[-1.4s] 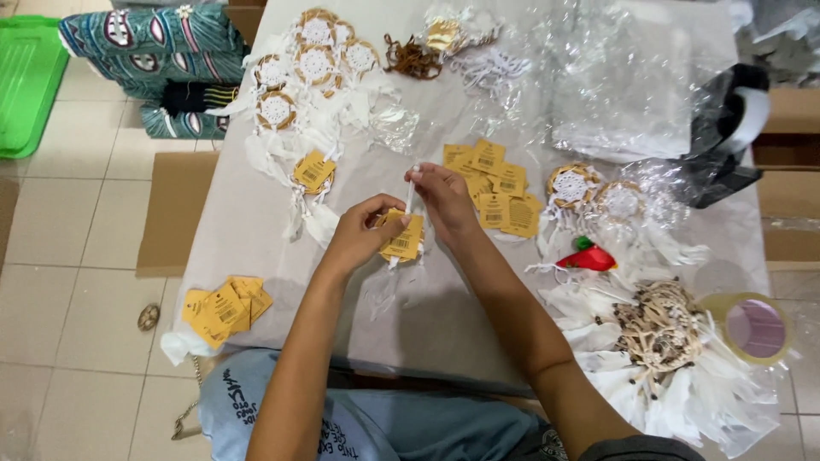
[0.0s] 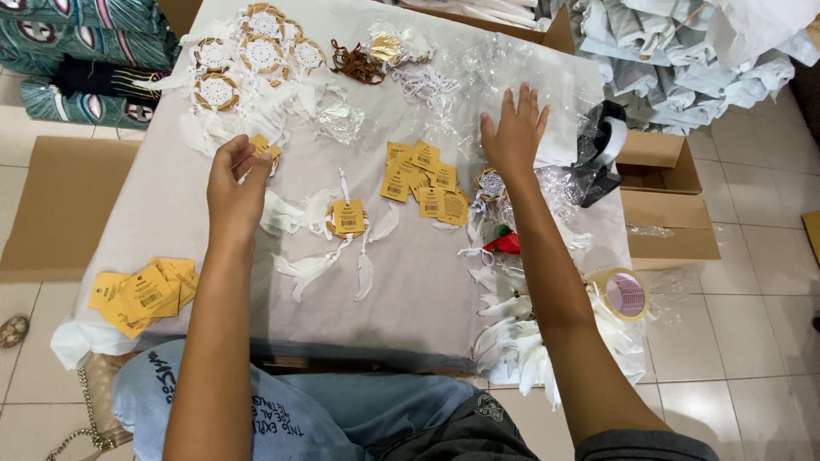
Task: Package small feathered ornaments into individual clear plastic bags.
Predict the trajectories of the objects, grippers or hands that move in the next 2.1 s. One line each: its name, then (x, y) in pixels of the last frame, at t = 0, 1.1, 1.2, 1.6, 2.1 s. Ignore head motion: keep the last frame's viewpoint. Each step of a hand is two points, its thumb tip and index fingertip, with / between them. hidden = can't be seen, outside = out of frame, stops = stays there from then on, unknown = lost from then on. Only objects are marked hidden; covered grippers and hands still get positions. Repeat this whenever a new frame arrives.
clear plastic bag: (528, 105) (305, 177) (321, 186) (321, 195) (322, 212)
left hand: (265, 155)/(248, 138) (256, 156)/(248, 138) (264, 157)/(254, 140) (267, 154)/(267, 149) (290, 163)/(300, 164)
right hand: (485, 114)/(509, 91) (342, 203)/(334, 217) (349, 165)/(341, 160) (335, 159)/(350, 141) (328, 157)/(327, 161)

